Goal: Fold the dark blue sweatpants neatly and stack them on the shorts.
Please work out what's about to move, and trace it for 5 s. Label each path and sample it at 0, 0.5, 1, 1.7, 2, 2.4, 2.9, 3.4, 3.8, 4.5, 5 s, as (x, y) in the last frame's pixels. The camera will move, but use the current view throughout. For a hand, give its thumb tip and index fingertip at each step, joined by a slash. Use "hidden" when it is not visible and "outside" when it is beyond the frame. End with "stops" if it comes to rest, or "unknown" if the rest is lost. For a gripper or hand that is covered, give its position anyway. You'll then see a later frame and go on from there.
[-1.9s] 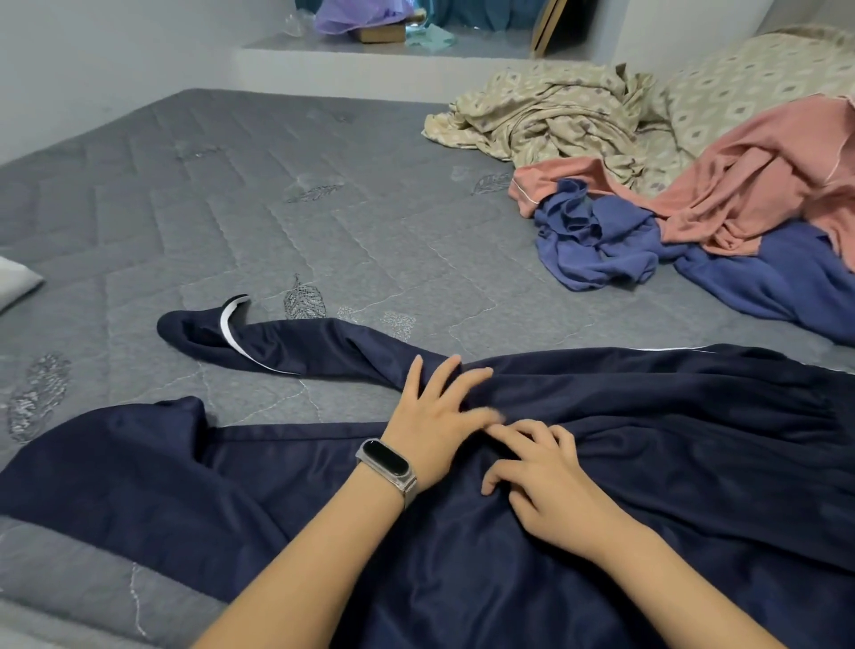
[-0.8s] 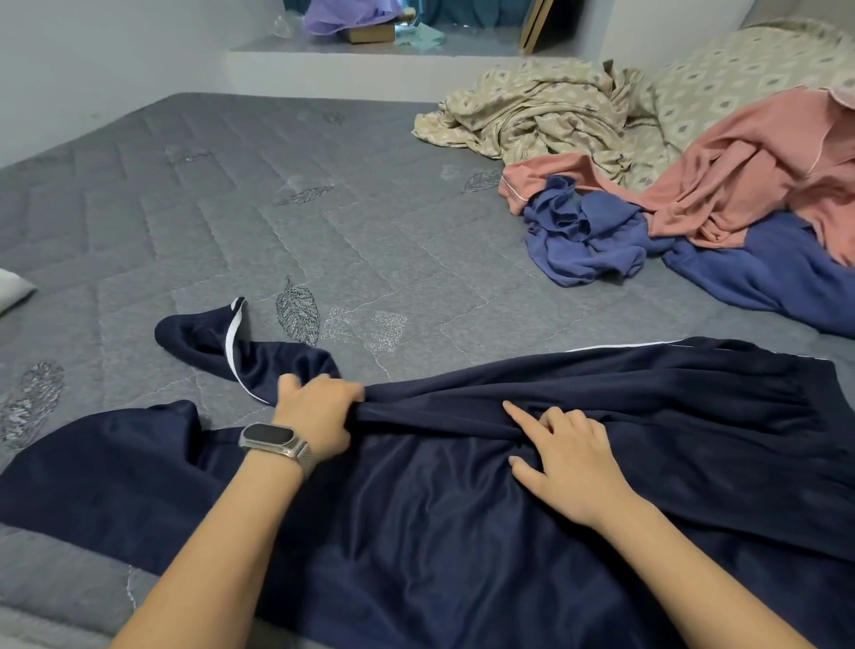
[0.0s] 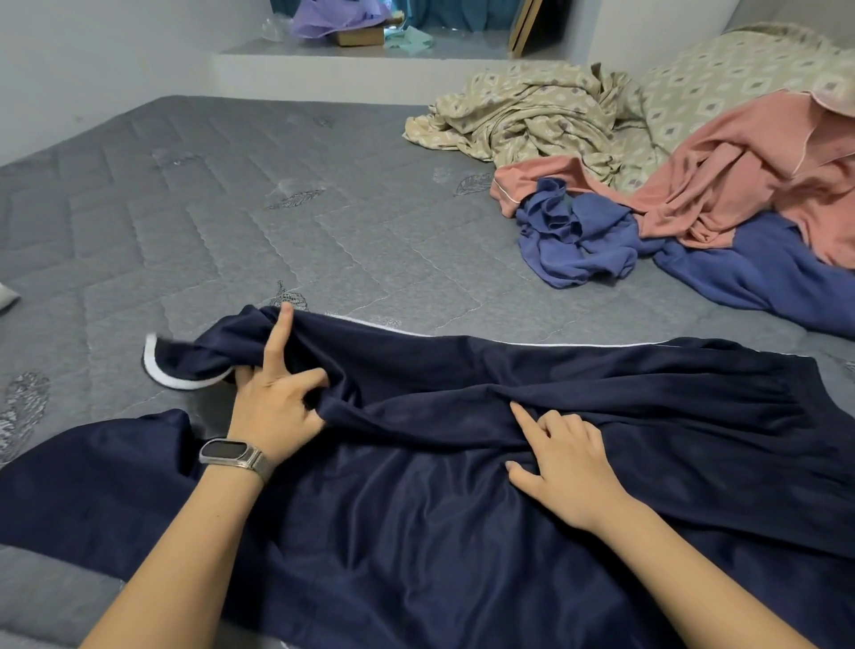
dark blue sweatpants with white stripes: (468, 468) (457, 473) (459, 470) (448, 466) (427, 455) (434, 451) (435, 454) (444, 462) (450, 479) (489, 471) (514, 495)
left hand: (333, 399)/(325, 397) (211, 409)/(207, 394) (167, 407)/(170, 397) (92, 373)/(94, 364) (40, 375)/(51, 341) (51, 396)/(33, 419) (55, 474)/(37, 486) (160, 493)/(167, 461) (369, 440)/(373, 412) (425, 321)/(419, 314) (419, 407)/(440, 404)
right hand: (511, 461)/(513, 395) (510, 459)/(510, 407) (510, 459)/(509, 408) (347, 439)/(334, 368) (341, 403)/(322, 370) (291, 445)/(294, 396) (275, 457)/(296, 396) (327, 473)/(342, 430) (626, 423)/(601, 391) (685, 374)/(708, 361) outside

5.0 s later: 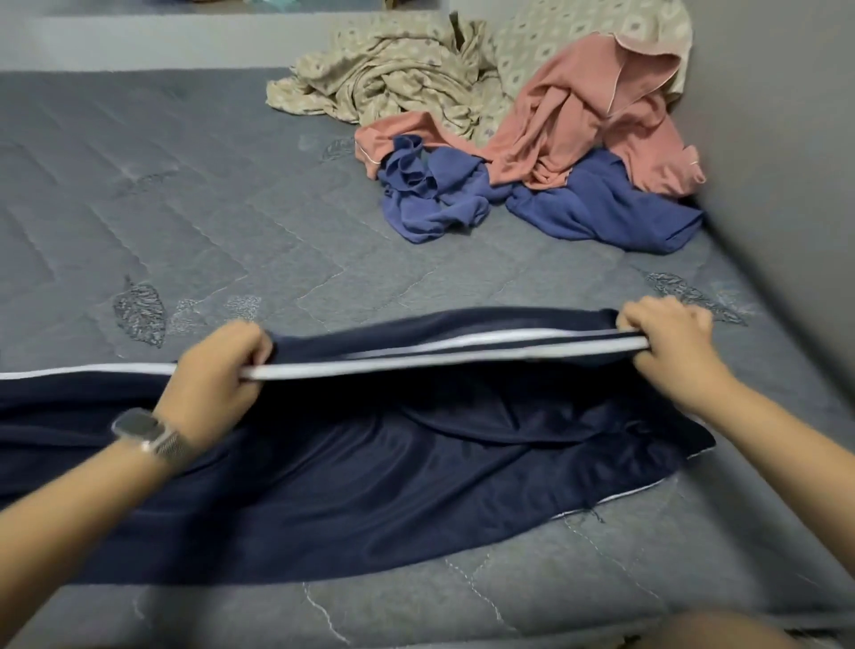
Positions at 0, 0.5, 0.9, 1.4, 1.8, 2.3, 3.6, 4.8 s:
dark blue sweatpants with white stripes: (341, 435) (333, 467) (330, 459) (357, 460) (368, 464) (318, 476) (292, 477) (460, 474)
left hand: (243, 374)/(259, 367) (356, 566)/(356, 500) (377, 522)/(390, 508) (390, 556)/(405, 538) (287, 564)/(281, 524) (144, 486)/(131, 491) outside (415, 423)/(412, 447)
right hand: (645, 352)/(628, 340) (658, 409)/(666, 392) (659, 424)/(673, 437) (579, 432)/(603, 370) (472, 467)/(492, 399) (196, 550)/(192, 480) (212, 445)/(235, 391) (670, 493)/(727, 467)

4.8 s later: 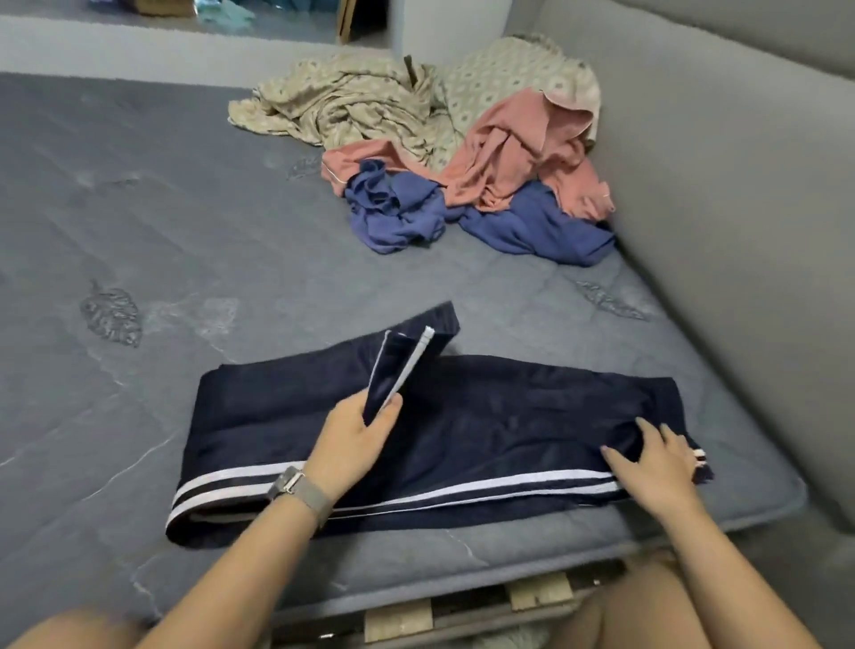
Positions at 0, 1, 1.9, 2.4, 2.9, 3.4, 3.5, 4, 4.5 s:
dark blue sweatpants with white stripes: (434, 442) (437, 440) (307, 431) (308, 450) (316, 453) (242, 361) (134, 300) hidden hidden
left hand: (400, 393)/(399, 412) (361, 472)/(417, 426) (139, 364)/(215, 396) (236, 413)/(223, 443) (229, 436)/(221, 447) (134, 370)/(134, 375) outside unknown
right hand: (598, 447)/(638, 426) (644, 421)/(661, 438) (176, 521)/(176, 444) (351, 408)/(428, 366) (379, 390)/(418, 427) (306, 315)/(322, 323) (225, 230)/(242, 240) unknown

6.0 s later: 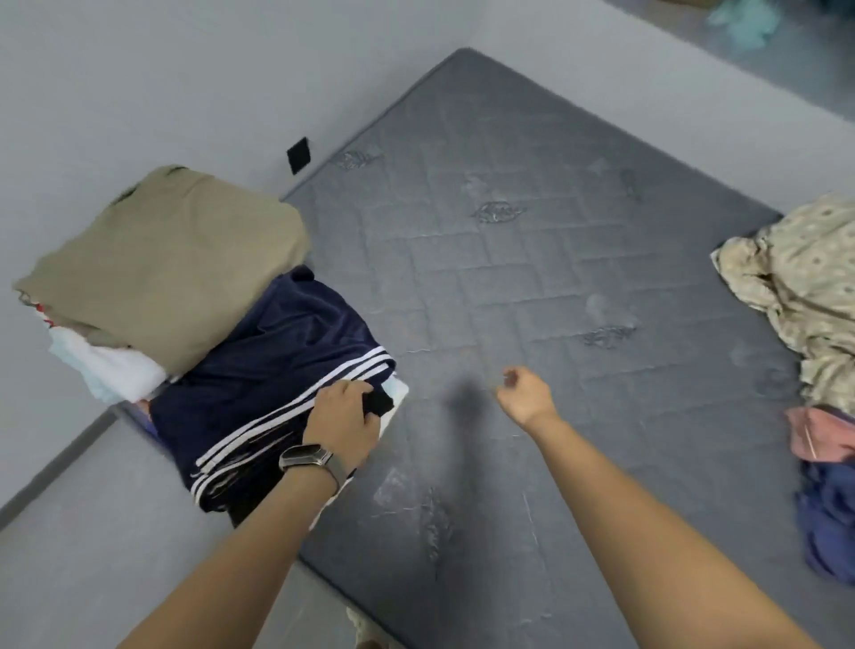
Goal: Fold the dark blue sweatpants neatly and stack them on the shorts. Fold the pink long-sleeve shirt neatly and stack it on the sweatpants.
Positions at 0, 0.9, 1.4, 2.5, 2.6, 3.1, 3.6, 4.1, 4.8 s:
pink long-sleeve shirt: (824, 435) (824, 435) outside outside outside hidden hidden outside outside
left hand: (369, 414)/(367, 387) outside (814, 597)/(823, 590) outside outside unknown
right hand: (496, 390)/(505, 375) outside outside outside outside unknown

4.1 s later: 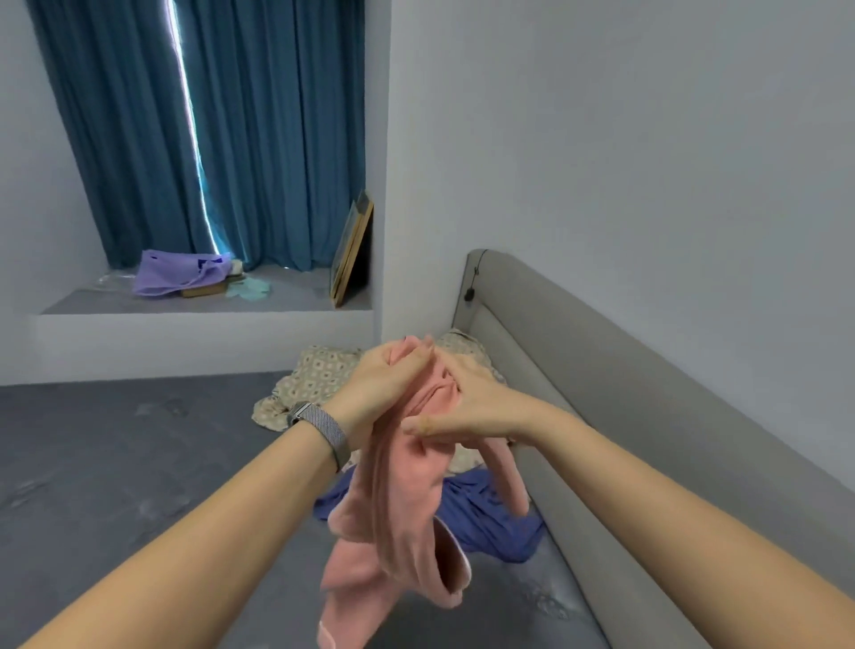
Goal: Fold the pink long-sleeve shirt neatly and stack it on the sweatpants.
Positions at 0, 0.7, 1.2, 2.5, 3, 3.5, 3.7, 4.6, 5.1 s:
pink long-sleeve shirt: (405, 488) (322, 470) (323, 539) (404, 518) (381, 548) (359, 577) (413, 580) (396, 545) (375, 624)
left hand: (432, 341)/(435, 353) (278, 361)/(250, 371) (338, 467)/(344, 460) (380, 610)/(394, 577) unknown
right hand: (396, 428)/(401, 347) (446, 303)/(427, 312) (317, 339)/(318, 371) (399, 363)/(377, 350) unknown

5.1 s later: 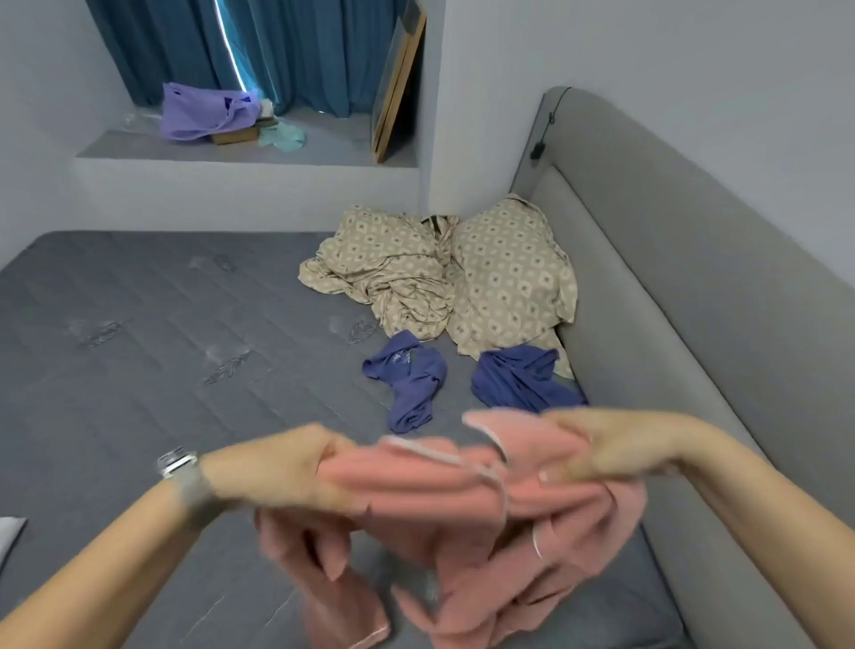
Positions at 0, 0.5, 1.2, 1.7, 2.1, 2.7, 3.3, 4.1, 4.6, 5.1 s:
pink long-sleeve shirt: (461, 522) (424, 483) (418, 509) (420, 512) (425, 517) (426, 544) (422, 553) (414, 577) (415, 571) (423, 586)
left hand: (372, 514)/(364, 497) (347, 376)/(346, 364) (392, 512)/(380, 488) (385, 524)/(382, 507) (381, 523)/(381, 511) (417, 646)/(401, 634) outside outside outside outside
right hand: (538, 484)/(525, 453) (463, 373)/(460, 339) (435, 490)/(443, 464) (450, 498)/(451, 476) (456, 499)/(460, 480) (465, 611)/(478, 590) outside/(473, 617) outside outside/(483, 635) (495, 632)/outside

